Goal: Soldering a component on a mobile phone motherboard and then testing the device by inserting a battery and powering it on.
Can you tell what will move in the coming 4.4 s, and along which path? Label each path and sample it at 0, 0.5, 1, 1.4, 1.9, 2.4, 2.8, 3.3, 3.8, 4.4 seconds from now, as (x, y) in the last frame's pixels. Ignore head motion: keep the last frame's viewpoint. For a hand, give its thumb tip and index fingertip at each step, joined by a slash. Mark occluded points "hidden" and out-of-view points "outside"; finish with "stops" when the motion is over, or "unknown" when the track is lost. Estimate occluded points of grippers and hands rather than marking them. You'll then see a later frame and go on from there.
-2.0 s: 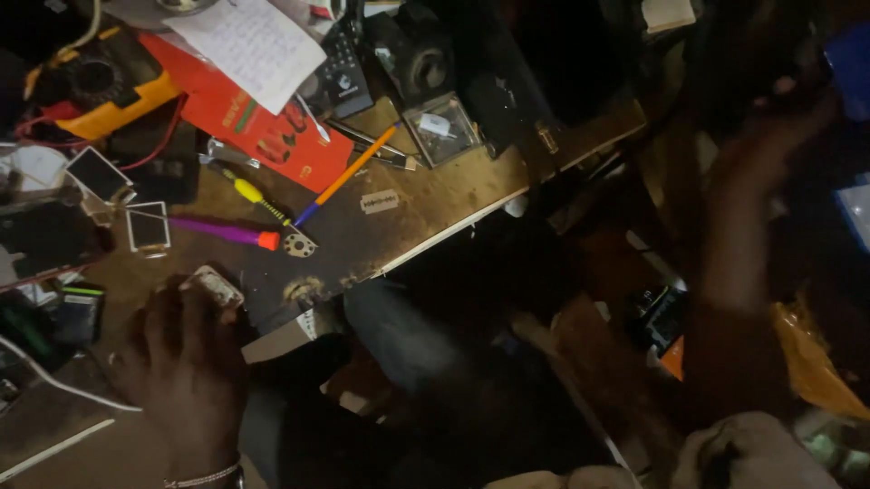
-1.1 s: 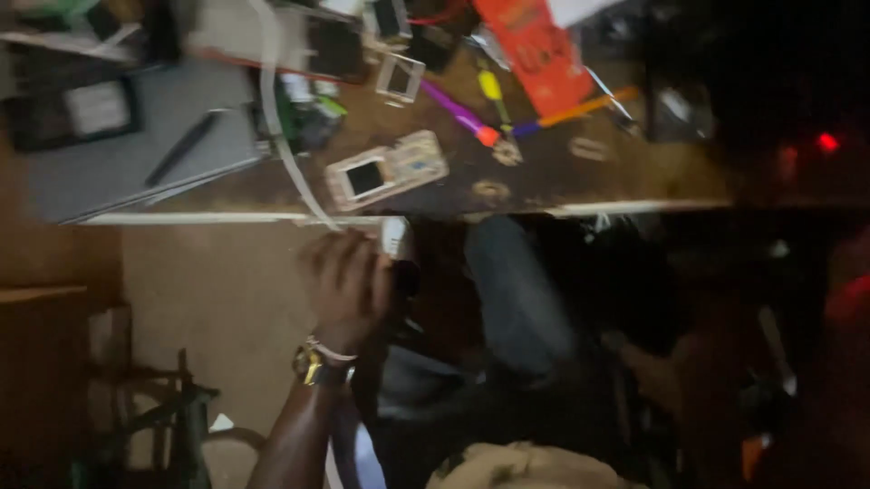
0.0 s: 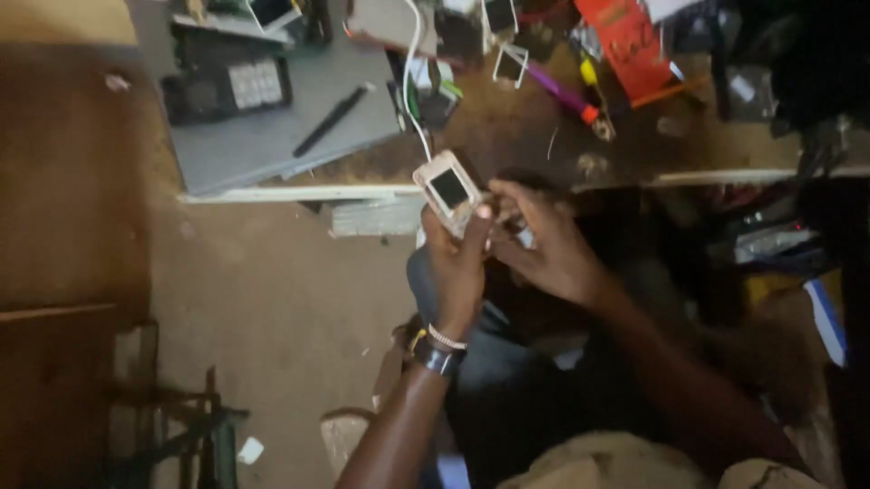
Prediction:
beige keypad phone: (454, 196) (438, 195) (430, 177) (453, 204) (460, 219) (467, 221) (465, 220) (453, 201) (470, 206) (464, 211)
black battery with green stripe: (438, 106) (438, 106) (511, 150) (506, 229) (481, 241) (466, 243) (458, 245) (456, 229) hidden hidden
left hand: (480, 208)/(455, 194) (465, 205)/(418, 189) (435, 207)/(390, 154) (406, 193)/(457, 170) (410, 195)/(481, 170) (419, 197)/(479, 173) (419, 198)/(479, 175) (430, 200)/(458, 165) (418, 181)/(432, 158) (399, 189)/(438, 167)
right hand: (485, 237)/(490, 178) (439, 111)/(458, 118) (522, 144)/(509, 143) (506, 214)/(506, 180) (484, 244)/(474, 220) (472, 241)/(462, 219) (462, 238)/(454, 215) (454, 247)/(455, 218) (470, 230)/(472, 208) (474, 226)/(474, 205)

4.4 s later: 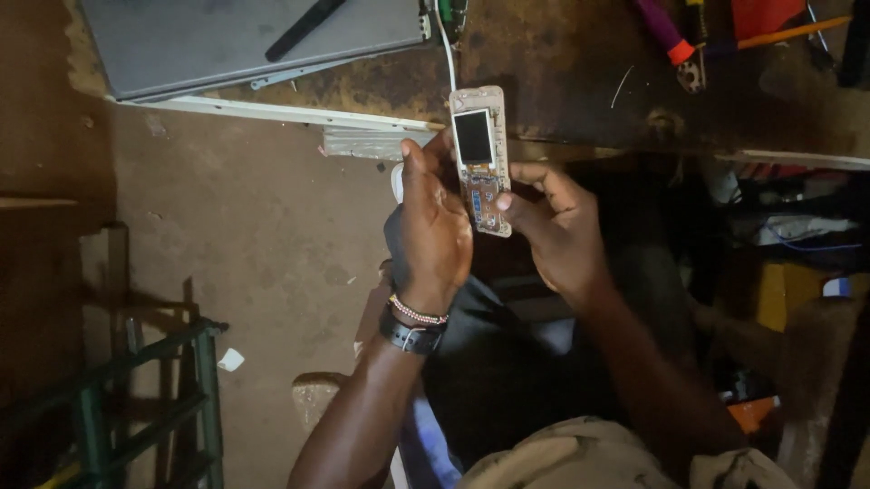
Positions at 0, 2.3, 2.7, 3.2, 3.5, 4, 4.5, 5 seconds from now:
beige keypad phone: (481, 160) (594, 59) (501, 196) (460, 188) (458, 182) (455, 195) (441, 197) (458, 189)
left hand: (409, 142)/(464, 112) (363, 233)/(329, 205) (491, 250)/(478, 191) (458, 231)/(446, 191) (457, 224)/(444, 186) (462, 232)/(457, 197) (442, 232)/(444, 205) (461, 226)/(453, 196)
right hand: (500, 196)/(502, 167) (609, 82)/(621, 60) (523, 224)/(518, 189) (475, 240)/(466, 211) (478, 219)/(470, 199) (487, 230)/(472, 209) (477, 223)/(460, 205) (477, 220)/(473, 207)

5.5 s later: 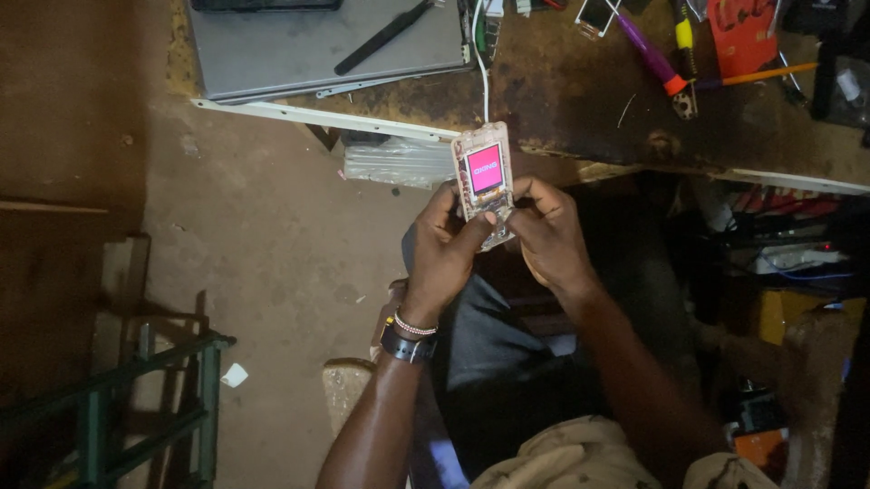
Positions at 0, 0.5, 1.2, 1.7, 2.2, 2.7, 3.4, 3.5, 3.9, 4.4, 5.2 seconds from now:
beige keypad phone: (485, 183) (478, 179) (449, 188) (437, 182) (444, 188) (465, 170) (474, 170) (476, 171) (473, 171) (471, 171) (464, 174)
left hand: (491, 209)/(486, 184) (475, 202)/(476, 179) (409, 188)/(467, 164) (396, 177)/(440, 166) (404, 196)/(452, 189) (464, 192)/(456, 167) (474, 193)/(465, 165) (476, 195)/(467, 166) (476, 196)/(463, 165) (474, 197)/(465, 170) (466, 211)/(459, 178)
right hand: (499, 220)/(495, 206) (498, 216)/(492, 192) (571, 78)/(564, 82) (489, 208)/(486, 191) (468, 227)/(460, 214) (490, 206)/(484, 195) (493, 212)/(491, 206) (493, 211)/(490, 207) (496, 212)/(491, 207) (499, 200)/(492, 195) (490, 201)/(483, 198)

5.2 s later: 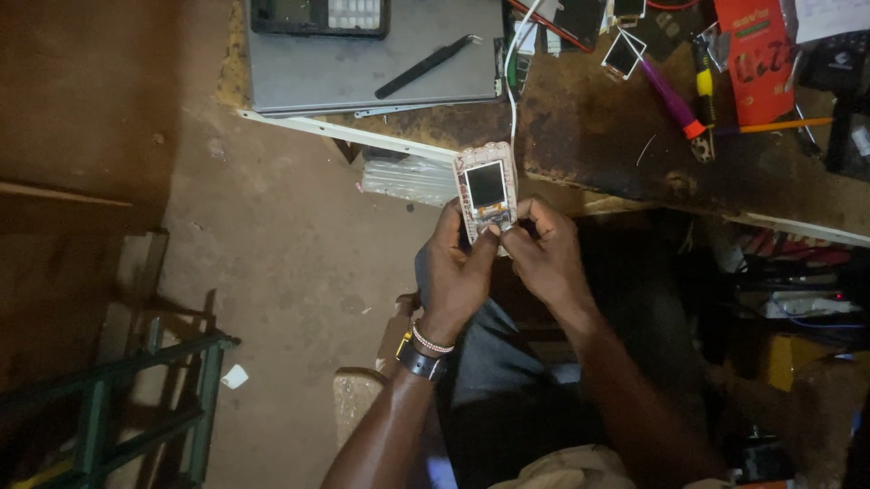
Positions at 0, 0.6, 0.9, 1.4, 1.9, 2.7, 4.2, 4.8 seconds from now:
beige keypad phone: (488, 198) (481, 197) (482, 197) (481, 198) (480, 198) (484, 200) (502, 201) (476, 223)
left hand: (488, 233)/(484, 202) (486, 223)/(478, 195) (487, 225)/(480, 194) (486, 224)/(480, 195) (488, 225)/(482, 196) (489, 224)/(482, 194) (507, 226)/(498, 195) (433, 213)/(474, 199)
right hand: (510, 226)/(504, 222) (502, 227)/(498, 224) (501, 226)/(497, 224) (501, 227)/(497, 225) (498, 228)/(497, 224) (502, 229)/(497, 225) (517, 237)/(514, 231) (499, 264)/(494, 260)

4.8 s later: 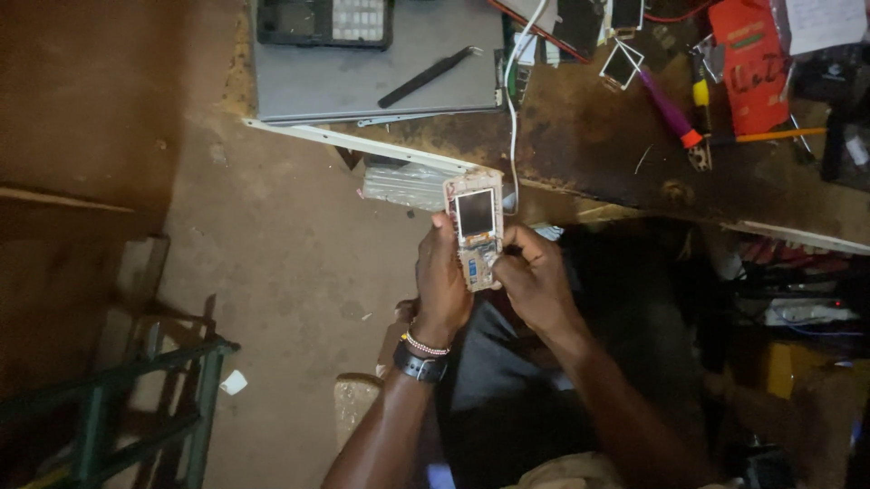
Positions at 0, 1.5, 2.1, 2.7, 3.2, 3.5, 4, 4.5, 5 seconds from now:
beige keypad phone: (474, 230) (464, 232) (461, 231) (466, 231) (469, 230) (469, 230) (454, 218) (442, 237) (440, 243)
black battery with green stripe: hidden hidden hidden hidden hidden hidden hidden (449, 259) (470, 266)
left hand: (432, 219)/(472, 205) (427, 217)/(471, 195) (423, 218)/(465, 194) (427, 217)/(469, 197) (427, 216)/(469, 197) (428, 215)/(469, 198) (494, 224)/(422, 169) (418, 198)/(471, 199) (405, 209)/(474, 187)
right hand: (497, 270)/(492, 266) (486, 260)/(473, 253) (484, 265)/(473, 259) (486, 263)/(475, 257) (488, 262)/(475, 255) (487, 262)/(478, 257) (471, 263)/(467, 245) (462, 259)/(455, 220) (469, 273)/(464, 248)

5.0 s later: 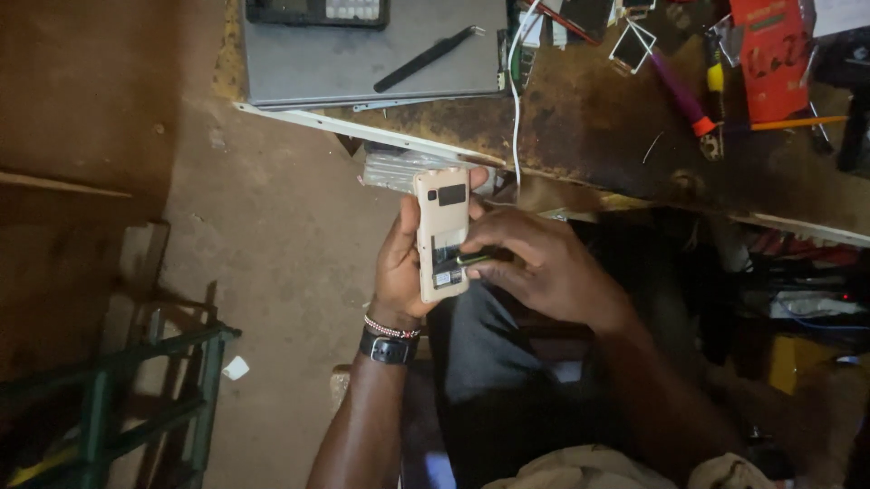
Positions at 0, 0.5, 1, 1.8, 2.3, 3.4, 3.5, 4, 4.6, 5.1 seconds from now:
beige keypad phone: (442, 234) (436, 232) (437, 232) (473, 214) (500, 197) (507, 196) (506, 197) (488, 209) (468, 216) (462, 218)
black battery with green stripe: (472, 259) (445, 264) (448, 251) hidden hidden hidden hidden hidden hidden hidden
left hand: (406, 199)/(477, 176) (400, 199)/(469, 191) (428, 201)/(455, 161) (478, 231)/(439, 158) (502, 225)/(494, 186) (500, 223)/(495, 189) (502, 221)/(495, 187) (457, 213)/(463, 195) (427, 206)/(456, 191) (421, 208)/(453, 188)
right hand: (471, 267)/(465, 240) (456, 267)/(451, 241) (452, 257)/(450, 235) (488, 240)/(482, 229) (513, 221)/(510, 215) (509, 226)/(507, 220) (510, 224)/(509, 217) (505, 242)/(498, 229) (485, 247)/(471, 234) (482, 252)/(472, 238)

